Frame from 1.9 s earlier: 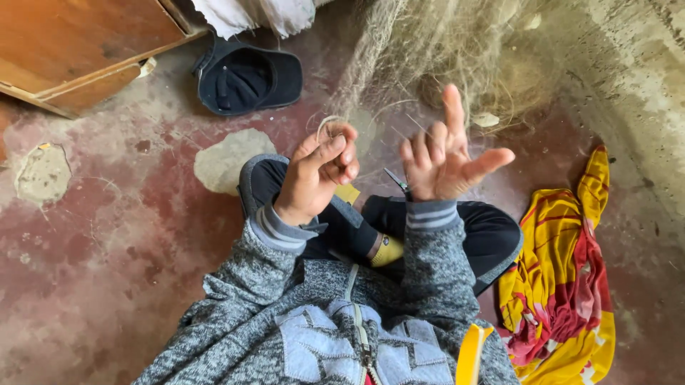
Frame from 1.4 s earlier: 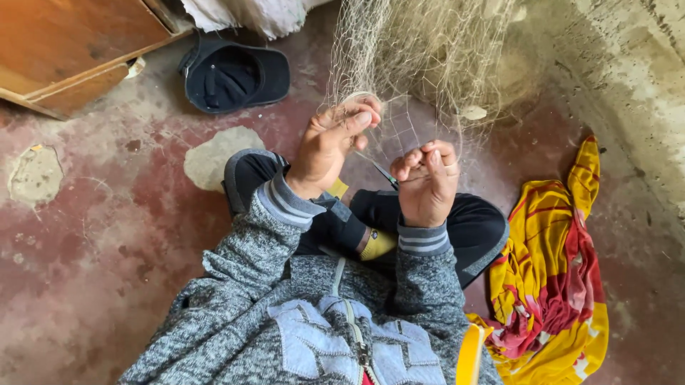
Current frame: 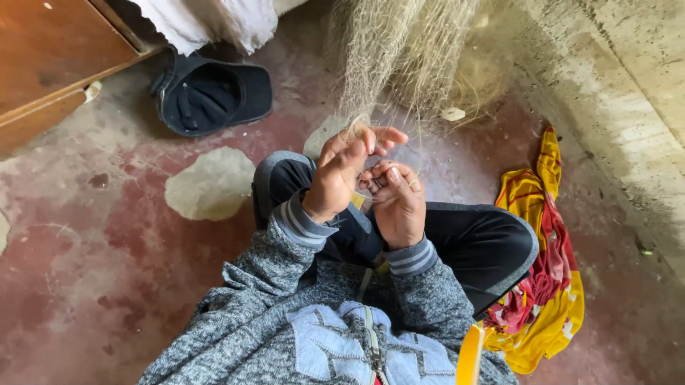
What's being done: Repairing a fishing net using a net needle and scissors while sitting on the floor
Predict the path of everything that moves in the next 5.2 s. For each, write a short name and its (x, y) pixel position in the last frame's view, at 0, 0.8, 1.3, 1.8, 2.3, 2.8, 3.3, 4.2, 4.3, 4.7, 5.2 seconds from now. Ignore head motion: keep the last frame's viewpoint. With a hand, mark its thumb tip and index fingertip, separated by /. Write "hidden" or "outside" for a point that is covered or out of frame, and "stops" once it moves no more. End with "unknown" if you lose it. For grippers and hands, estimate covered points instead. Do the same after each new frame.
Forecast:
black-handled scissors with green pivot: hidden hidden (393, 192) (463, 203) (410, 160) (401, 159) (402, 159) (393, 168) (400, 169) (391, 169) (393, 169)
pale nylon fishing net: (394, 62) (405, 56) (390, 69) (375, 72) (371, 70) (368, 73) stops
small net needle: hidden hidden hidden hidden (318, 151) (315, 154) (310, 155) (308, 160) stops
left hand: (358, 144)/(367, 153) (348, 163)/(362, 150) (324, 141)/(342, 145) (312, 147)/(332, 148) (305, 154)/(324, 153) (304, 159)/(325, 156) (301, 159)/(320, 156) (298, 170)/(319, 164) stops
right hand: (392, 171)/(383, 168) (395, 199)/(401, 200) (387, 195)/(386, 189) (433, 233)/(438, 182) (410, 166)/(413, 141) (403, 168)/(402, 143) (403, 170)/(396, 148) (386, 187)/(389, 156) (393, 187)/(394, 157) (384, 185)/(385, 157) (386, 183)/(386, 161)

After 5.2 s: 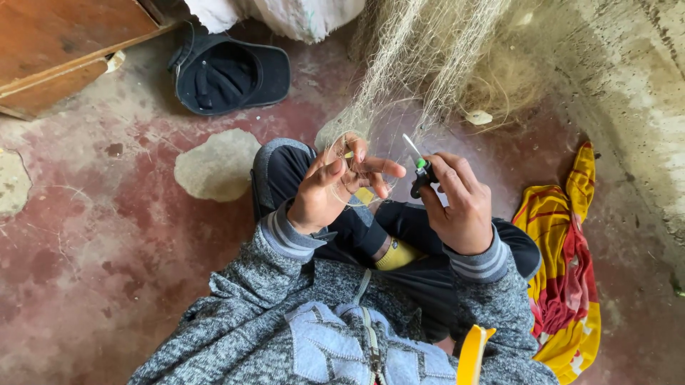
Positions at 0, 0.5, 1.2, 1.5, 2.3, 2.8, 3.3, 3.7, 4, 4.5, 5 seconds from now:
black-handled scissors with green pivot: (421, 165) (448, 200) (430, 179) (431, 177) (430, 175) (432, 186) (430, 186) (422, 183) (421, 180) (419, 188) (427, 192)
pale nylon fishing net: (414, 62) (401, 61) (401, 63) (400, 64) (405, 65) (403, 67) (399, 76) (391, 83) (391, 85) (393, 84) (395, 89)
small net needle: (346, 156) (325, 176) (329, 191) (330, 195) (330, 199) (329, 193) (325, 193) (324, 198) (324, 200) stops
left hand: (339, 166)/(356, 160) (354, 178)/(355, 159) (368, 196)/(361, 172) (369, 202)/(362, 177) (370, 206)/(365, 181) (367, 201)/(364, 177) (360, 201)/(361, 174) (359, 206)/(360, 179) (358, 211)/(361, 182) (352, 208)/(359, 176) (340, 217)/(356, 178)
right hand: (421, 179)/(425, 157) (453, 248)/(427, 213) (435, 228)/(414, 198) (433, 226)/(415, 197) (422, 219)/(413, 189) (430, 236)/(414, 206) (425, 213)/(435, 179) (431, 210)/(434, 178) (431, 207)/(433, 173) (427, 212)/(427, 183) (435, 212)/(434, 186)

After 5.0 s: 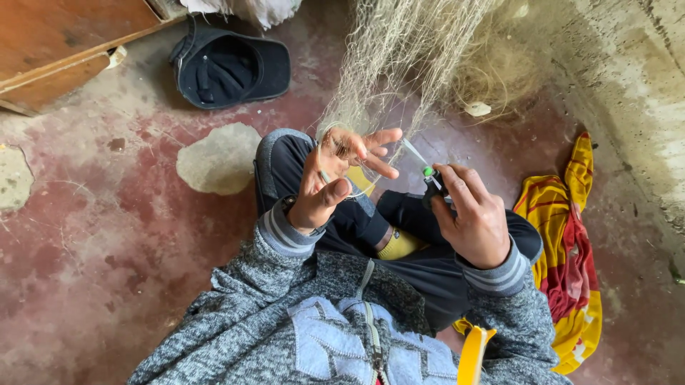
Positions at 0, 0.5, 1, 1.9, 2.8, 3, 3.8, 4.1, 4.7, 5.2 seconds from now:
black-handled scissors with green pivot: (428, 172) (427, 177) (424, 169) (442, 166) (450, 161) (456, 155) (452, 158) (451, 155) (452, 163) (448, 160)
left hand: (344, 189)/(359, 154) (329, 199)/(355, 160) (333, 214)/(357, 166) (348, 211)/(367, 166) (355, 213)/(366, 170) (359, 212)/(368, 167) (364, 210)/(373, 161) (359, 209)/(372, 145) (354, 206)/(370, 162) (340, 197)/(360, 156)
right hand: (435, 193)/(435, 165) (431, 197)/(436, 165) (440, 191)/(438, 161) (472, 190)/(465, 158) (490, 185)/(481, 161) (509, 164)/(509, 170) (491, 182)/(486, 160) (488, 184)/(481, 155) (471, 190)/(475, 156) (479, 186)/(473, 152)

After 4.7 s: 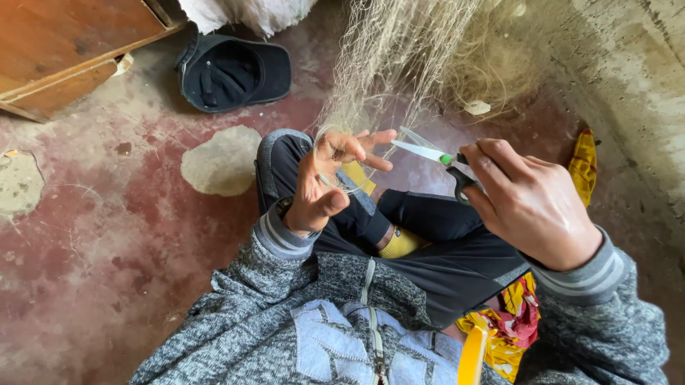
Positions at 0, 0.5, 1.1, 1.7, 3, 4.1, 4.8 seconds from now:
black-handled scissors with green pivot: (446, 159) (443, 156) (442, 155) (448, 158) (434, 157) (427, 155) (425, 156)
pale nylon fishing net: (390, 62) (385, 64) (380, 64) (382, 63) (371, 64) (374, 63) (377, 61)
left hand: (347, 199)/(363, 158) (332, 190)/(353, 152) (334, 194)/(354, 156) (334, 194)/(354, 156) (332, 203)/(350, 159) stops
right hand: (465, 185)/(468, 151) (474, 181)/(467, 147) (477, 181)/(469, 148) (477, 186)/(473, 144) (474, 179)/(463, 152) (455, 182)/(452, 148) (453, 176)/(450, 151)

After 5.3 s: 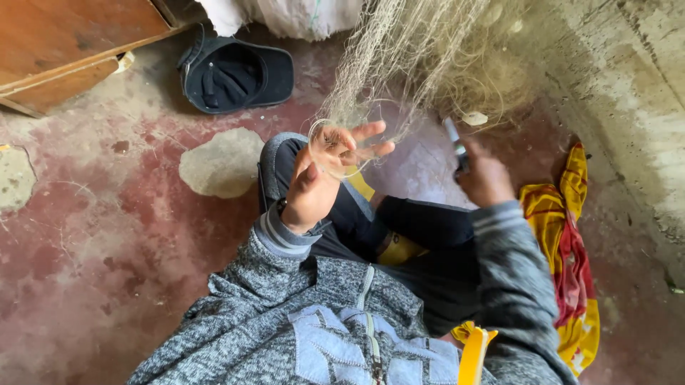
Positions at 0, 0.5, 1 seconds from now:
black-handled scissors with green pivot: (459, 150) (414, 171) (424, 167)
left hand: (315, 171)/(351, 147) (302, 156)/(347, 145) (317, 155)/(349, 143)
right hand: (459, 178)/(458, 144) (413, 181)/(417, 180) (592, 330)/(488, 256)

